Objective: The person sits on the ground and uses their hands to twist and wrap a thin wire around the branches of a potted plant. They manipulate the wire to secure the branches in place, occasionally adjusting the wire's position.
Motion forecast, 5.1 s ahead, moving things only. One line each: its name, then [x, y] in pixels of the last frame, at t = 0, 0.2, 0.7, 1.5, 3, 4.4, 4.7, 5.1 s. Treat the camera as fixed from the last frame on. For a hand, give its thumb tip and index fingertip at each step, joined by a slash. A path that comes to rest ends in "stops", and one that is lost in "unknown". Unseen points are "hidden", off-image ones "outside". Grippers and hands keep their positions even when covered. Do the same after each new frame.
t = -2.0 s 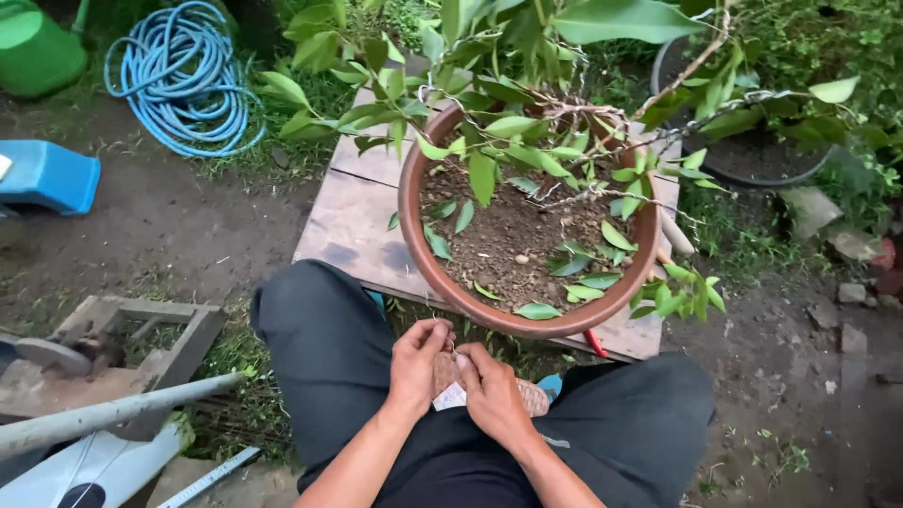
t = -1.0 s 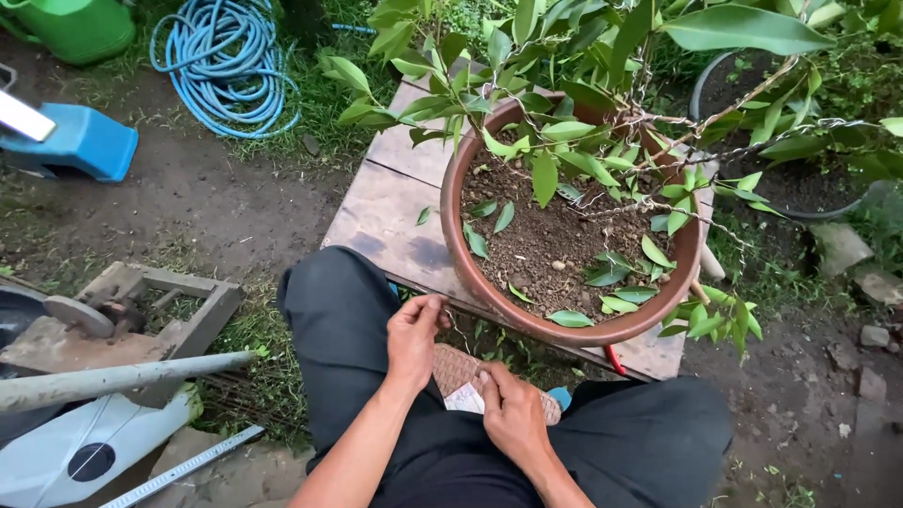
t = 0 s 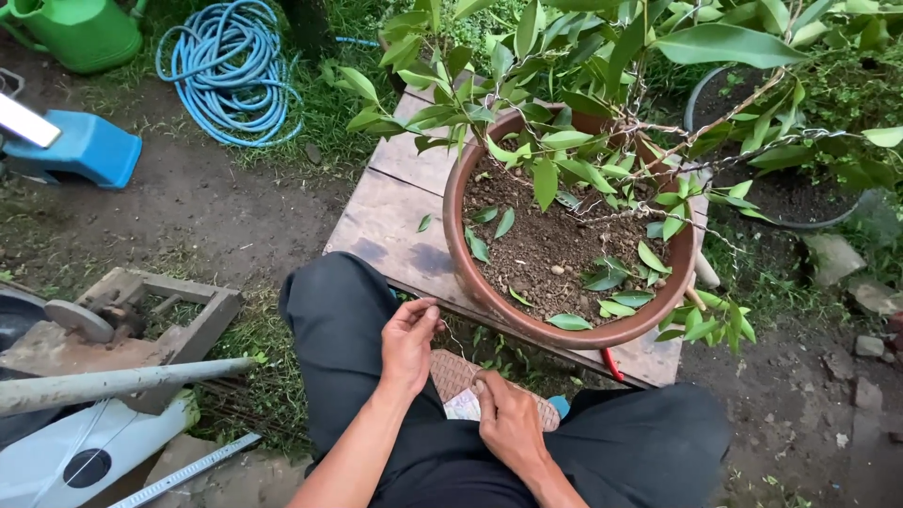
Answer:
thin silver wire: [454, 340] [440, 337] [459, 342] [456, 341] hidden [644, 438] [626, 433] [616, 407]
left hand: [435, 312]/[434, 303] [427, 310]/[424, 304] [448, 315]/[449, 306] [446, 318]/[447, 308] [465, 344]/[463, 336] [615, 410]/[653, 411] [587, 408]/[631, 415] [603, 409]/[603, 417]

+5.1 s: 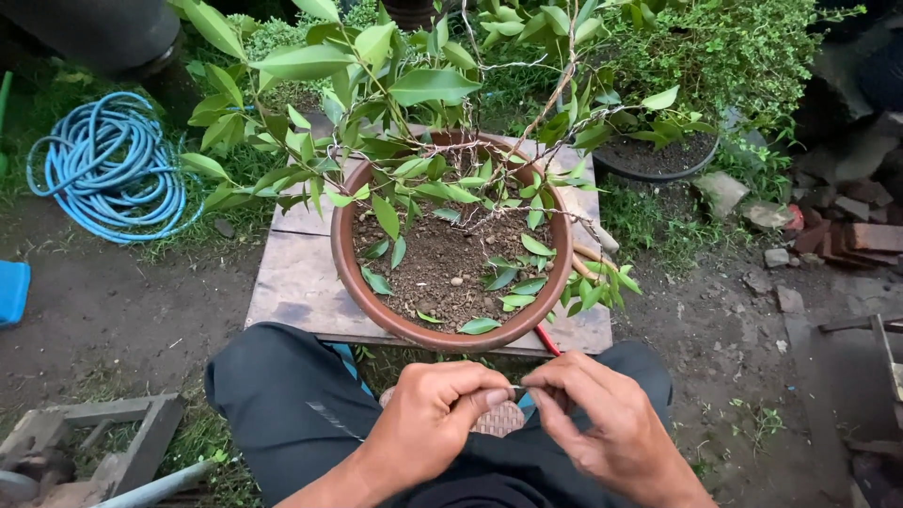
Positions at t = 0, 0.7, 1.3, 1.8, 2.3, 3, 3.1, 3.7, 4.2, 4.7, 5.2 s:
thin silver wire: [516, 387] [512, 373] [526, 394] [520, 375] [523, 369] [515, 374] [515, 373] [518, 372] [531, 388] [529, 375] [553, 365]
left hand: [506, 392]/[510, 400] [500, 384]/[507, 392] [516, 402]/[525, 407] [508, 391]/[519, 378] [506, 388]/[517, 378] [495, 384]/[508, 377] [489, 386]/[509, 377] [503, 383]/[512, 370] [517, 388]/[527, 389] [514, 376]/[523, 381] [540, 358]/[544, 386]
right hand: [532, 397]/[528, 384] [538, 383]/[537, 353] [546, 376]/[535, 389] [547, 364]/[543, 355] [545, 356]/[544, 347] [528, 367]/[527, 357] [526, 368]/[527, 359] [544, 366]/[533, 352] [544, 376]/[548, 367] [540, 381]/[535, 366] [556, 370]/[556, 355]

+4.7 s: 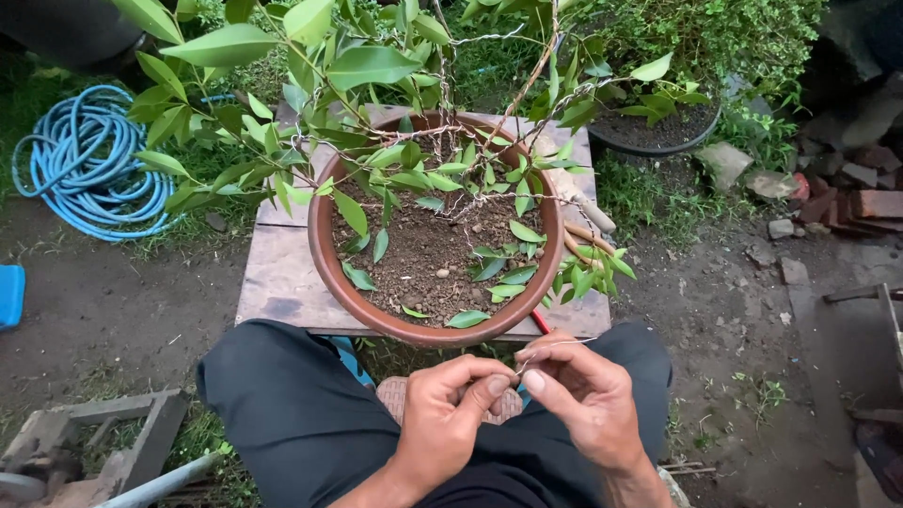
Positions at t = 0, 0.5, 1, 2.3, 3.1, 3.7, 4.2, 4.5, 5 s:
thin silver wire: [521, 371] [543, 362] [544, 369] [542, 377] [533, 351] [517, 342] [517, 341] [513, 341] [523, 353]
left hand: [504, 374]/[514, 378] [529, 356]/[534, 384] [538, 365]/[539, 389] [527, 377]/[530, 399] [518, 358]/[531, 371] [508, 353]/[523, 367] [501, 350]/[514, 349] [499, 360]/[511, 351] [512, 360]/[523, 371]
right hand: [532, 377]/[527, 362] [547, 367]/[546, 352] [556, 370]/[548, 370] [557, 370]/[553, 356] [559, 325]/[552, 317] [534, 335]/[534, 315] [542, 324]/[527, 313] [535, 336]/[516, 350] [542, 339]/[526, 356]

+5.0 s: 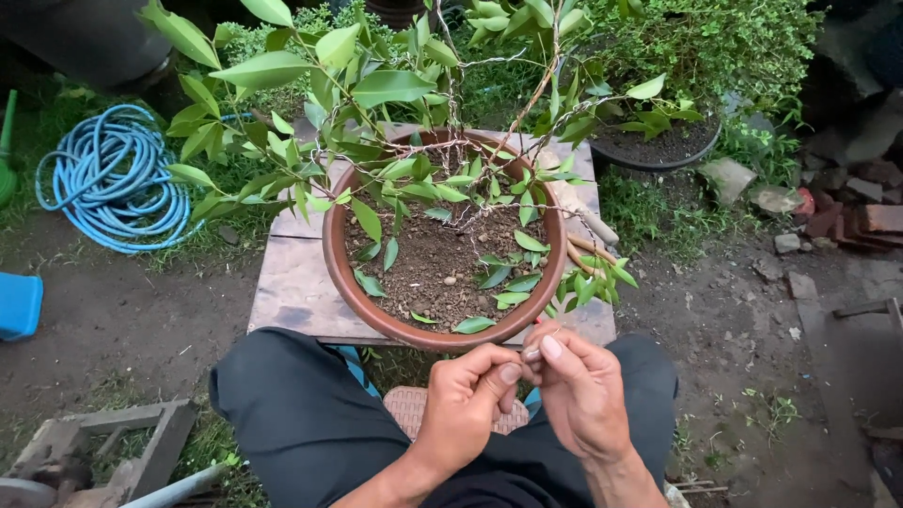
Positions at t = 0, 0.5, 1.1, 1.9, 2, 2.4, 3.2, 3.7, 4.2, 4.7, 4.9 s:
thin silver wire: [526, 358] [524, 350] [521, 348] [527, 351] [526, 352] [525, 351] [532, 346] [540, 358] [546, 344] [549, 349] [553, 351]
right hand: [545, 345]/[530, 362] [537, 352]/[522, 348] [543, 347]/[525, 339] [535, 358]/[532, 338] [532, 362]/[530, 342] [533, 352]/[538, 338] [545, 346]/[543, 330] [547, 347]/[537, 372] [533, 357]/[529, 348] [531, 364]/[524, 359] [535, 370]/[528, 369]

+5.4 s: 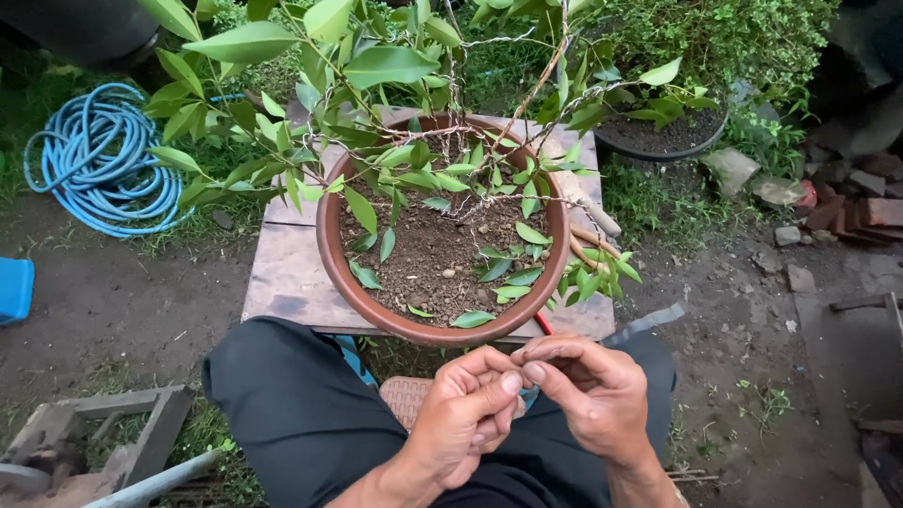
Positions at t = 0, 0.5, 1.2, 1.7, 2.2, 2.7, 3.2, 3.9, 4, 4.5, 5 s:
thin silver wire: [553, 351] [556, 353] [554, 334] [553, 331] [557, 335] [561, 319] [582, 307] [595, 315] [593, 315] [614, 325] [616, 330]
left hand: [519, 375]/[521, 377] [514, 363]/[520, 375] [508, 371]/[518, 372] [505, 365]/[513, 366] [499, 360]/[512, 350] [508, 368]/[516, 363] [511, 372]/[516, 359] [509, 371]/[516, 368] stops
right hand: [529, 367]/[529, 359] [526, 363]/[521, 350] [535, 345]/[523, 359] [528, 351]/[522, 356] [517, 349]/[517, 354] [531, 346]/[530, 342] [539, 341]/[534, 336] [536, 346]/[534, 331] [542, 343]/[539, 334] [549, 342]/[548, 332] [546, 341]/[547, 328]

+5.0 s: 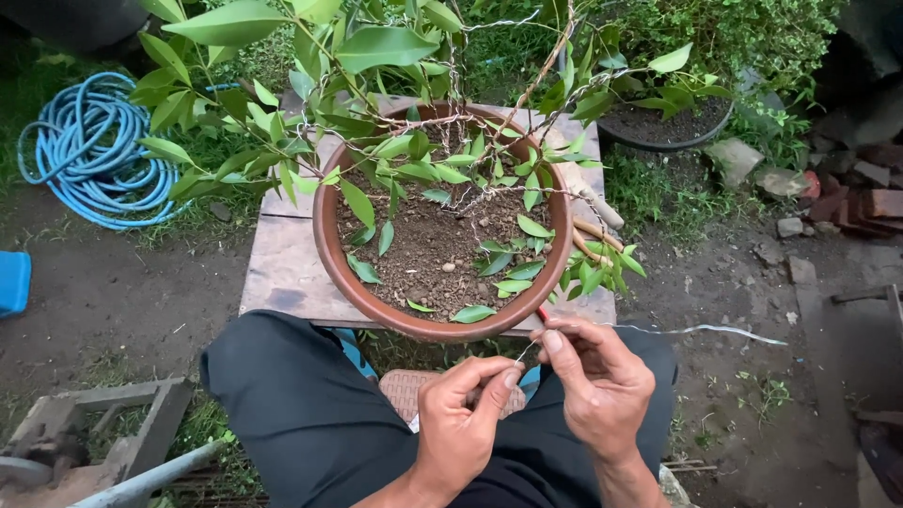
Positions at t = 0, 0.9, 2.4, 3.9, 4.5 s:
thin silver wire: [621, 326] [601, 304] [632, 317] [637, 309] [534, 347]
left hand: [515, 373]/[521, 368] [517, 378]/[523, 367] [507, 367]/[511, 364] [504, 362]/[514, 366] [500, 357]/[513, 362]
right hand: [549, 337]/[550, 324] [548, 336]/[541, 332] [537, 343]/[533, 326] [527, 349]/[535, 333] [524, 356]/[522, 343]

